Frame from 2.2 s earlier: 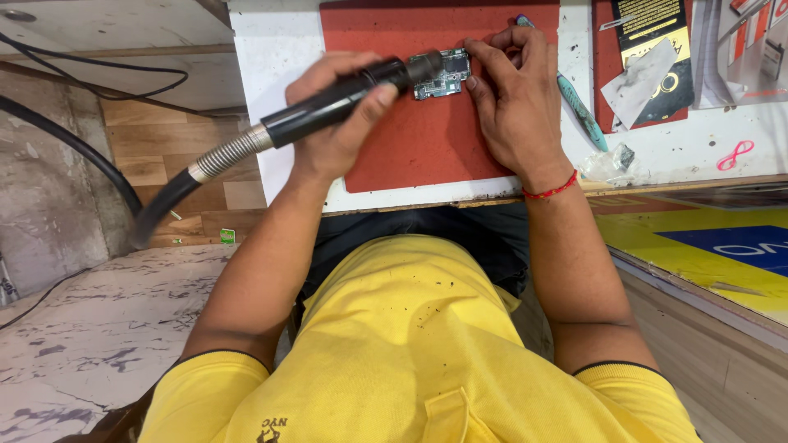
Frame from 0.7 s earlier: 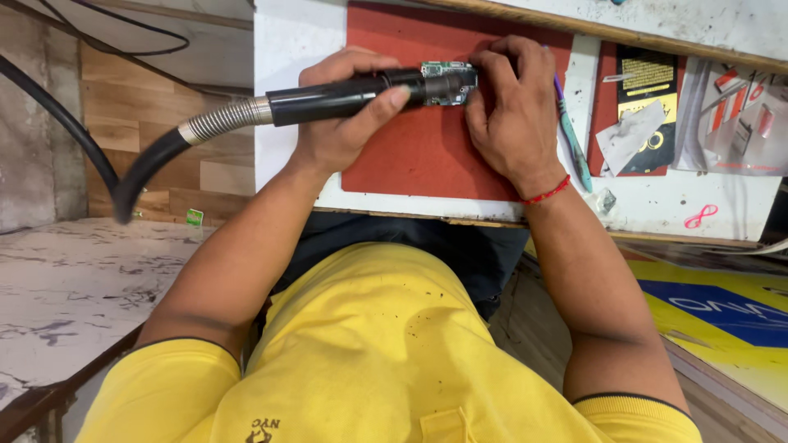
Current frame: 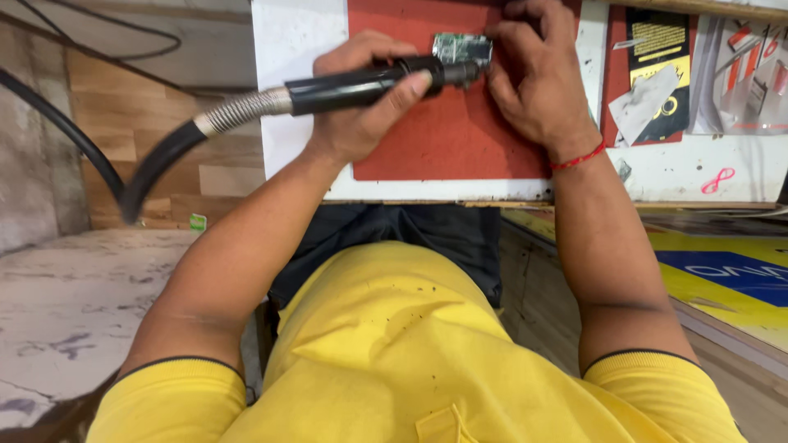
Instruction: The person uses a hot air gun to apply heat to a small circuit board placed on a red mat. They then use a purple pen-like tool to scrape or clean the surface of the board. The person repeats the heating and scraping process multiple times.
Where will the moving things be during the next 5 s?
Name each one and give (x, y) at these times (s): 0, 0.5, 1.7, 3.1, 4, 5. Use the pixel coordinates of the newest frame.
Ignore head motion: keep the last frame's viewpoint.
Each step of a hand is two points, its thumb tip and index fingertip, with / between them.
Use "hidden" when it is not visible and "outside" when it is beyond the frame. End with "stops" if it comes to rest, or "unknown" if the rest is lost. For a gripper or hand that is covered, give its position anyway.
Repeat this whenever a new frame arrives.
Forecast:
black hot air gun: (355, 90) (355, 77) (347, 73) (356, 84) (361, 91) (368, 102)
right hand: (499, 66)/(497, 37) (496, 62)/(496, 26) (497, 47)/(490, 9) stops

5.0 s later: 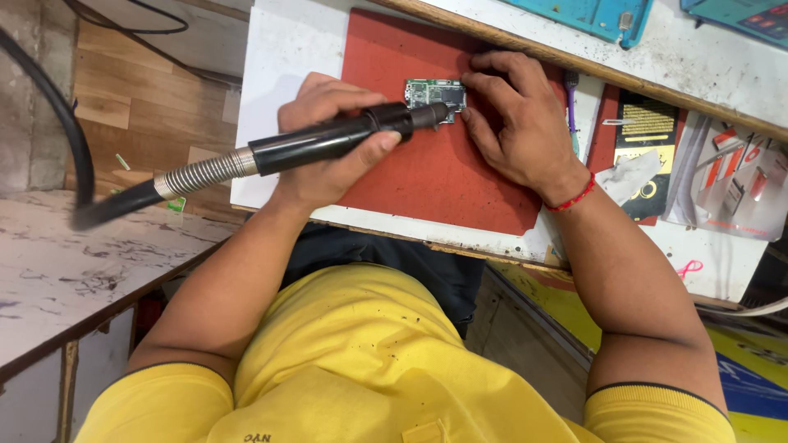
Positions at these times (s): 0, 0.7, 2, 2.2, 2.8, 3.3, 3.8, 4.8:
black hot air gun: (323, 141) (320, 141) (314, 132) (311, 125) (308, 129) (302, 119) (313, 122) (315, 125)

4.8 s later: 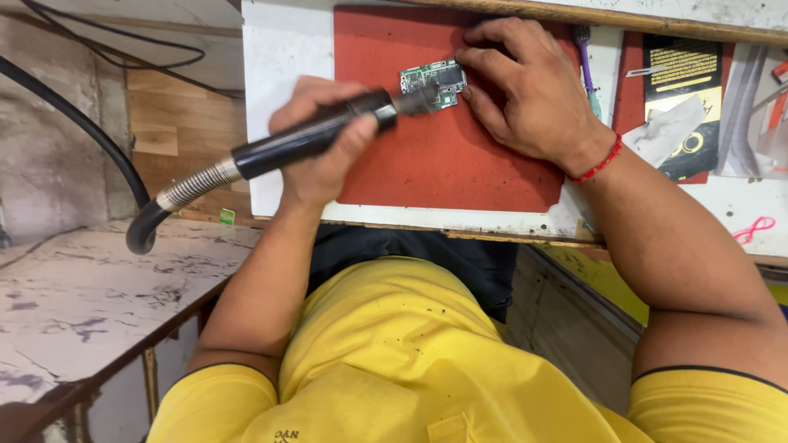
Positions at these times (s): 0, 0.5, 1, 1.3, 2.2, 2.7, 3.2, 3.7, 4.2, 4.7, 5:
left hand: (375, 125)/(361, 99) (373, 127)/(360, 100) (376, 121)/(361, 93) (376, 122)/(358, 94) (360, 115)/(348, 93) (347, 114)/(344, 95) (357, 118)/(351, 99) (364, 121)/(355, 98) (369, 125)/(359, 98) (374, 125)/(356, 94) (367, 122)/(350, 92)

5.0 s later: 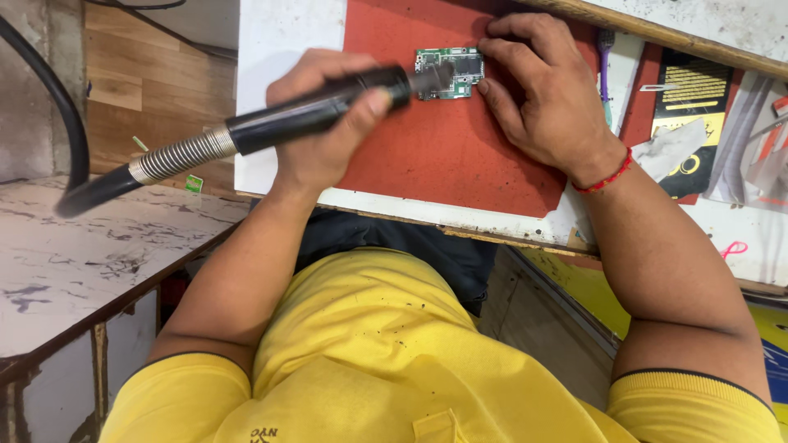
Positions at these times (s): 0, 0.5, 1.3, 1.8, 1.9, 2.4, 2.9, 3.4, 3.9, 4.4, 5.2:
black hot air gun: (313, 113) (308, 101) (319, 111) (330, 120) (315, 100) (314, 101) (316, 111) (322, 121) (321, 117) (313, 113) (325, 116)
left hand: (384, 97)/(368, 62) (384, 96)/(372, 66) (390, 102)/(378, 68) (396, 105)/(385, 72) (391, 98)/(379, 65) (392, 101)/(379, 63) (390, 100)/(376, 64) (391, 101)/(377, 66) (391, 101)/(377, 64) (391, 106)/(376, 77) (400, 102)/(380, 63)

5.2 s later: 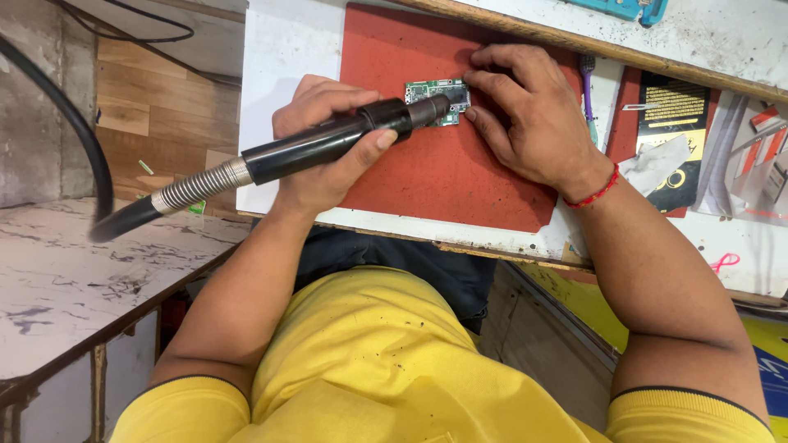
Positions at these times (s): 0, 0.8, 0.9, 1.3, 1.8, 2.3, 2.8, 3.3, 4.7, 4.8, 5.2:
black hot air gun: (320, 144) (314, 130) (321, 147) (319, 146) (312, 142) (312, 146) (310, 138) (317, 148) outside outside outside
small green circuit board: (437, 100) (438, 98) (433, 97) (433, 99) (433, 99) (436, 95) (438, 97) (436, 107) (448, 132) stops
right hand: (471, 113)/(469, 75) (469, 109)/(471, 78) (468, 109)/(470, 78) (470, 110)/(470, 79) (470, 109)/(470, 79) (475, 107)/(468, 71) (475, 107)/(469, 71) (466, 116)/(470, 74) (505, 121)/(544, 63) (513, 114)/(549, 62) (747, 161)/(767, 142)

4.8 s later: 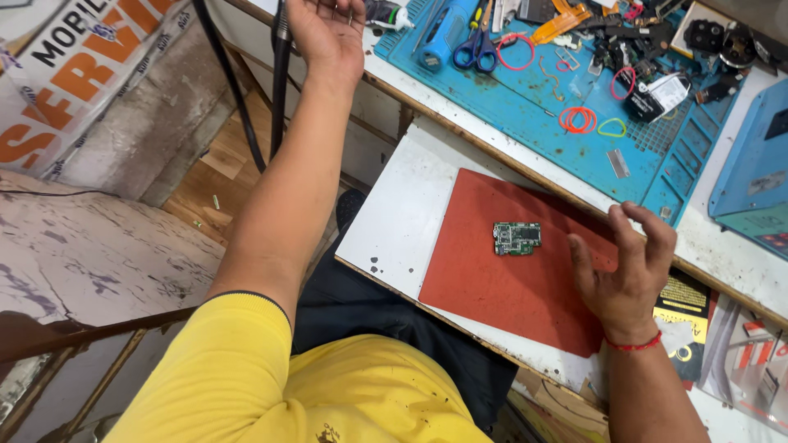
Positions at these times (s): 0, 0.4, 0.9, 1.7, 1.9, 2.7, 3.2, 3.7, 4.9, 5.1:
black hot air gun: (283, 17) outside hidden hidden hidden hidden hidden hidden hidden hidden
small green circuit board: (517, 237) (517, 237) (537, 236) (539, 230) (546, 227) (547, 231) (553, 231) (543, 228) (547, 231) (551, 224)
purple and teal brush: (624, 255) (624, 255) (644, 292) (582, 273) (582, 272) (563, 273) (581, 270) (591, 259) (562, 263) (563, 270)
left hand: outside (450, 99)/(437, 106) (530, 255)/(535, 220) (525, 253)/(528, 210) (528, 251)/(529, 212) (532, 249)/(535, 213) (533, 248)/(542, 209) (526, 249)/(533, 211) (527, 251)/(532, 209) (530, 248)/(539, 197)
right hand: (578, 238)/(616, 211) (734, 330)/(749, 320) (631, 316)/(639, 315) (564, 297)/(564, 257) (572, 305)/(570, 256) (558, 310)/(558, 263) (569, 299)/(571, 255) (564, 304)/(566, 257) (562, 300)/(557, 253) (558, 311)/(550, 265)

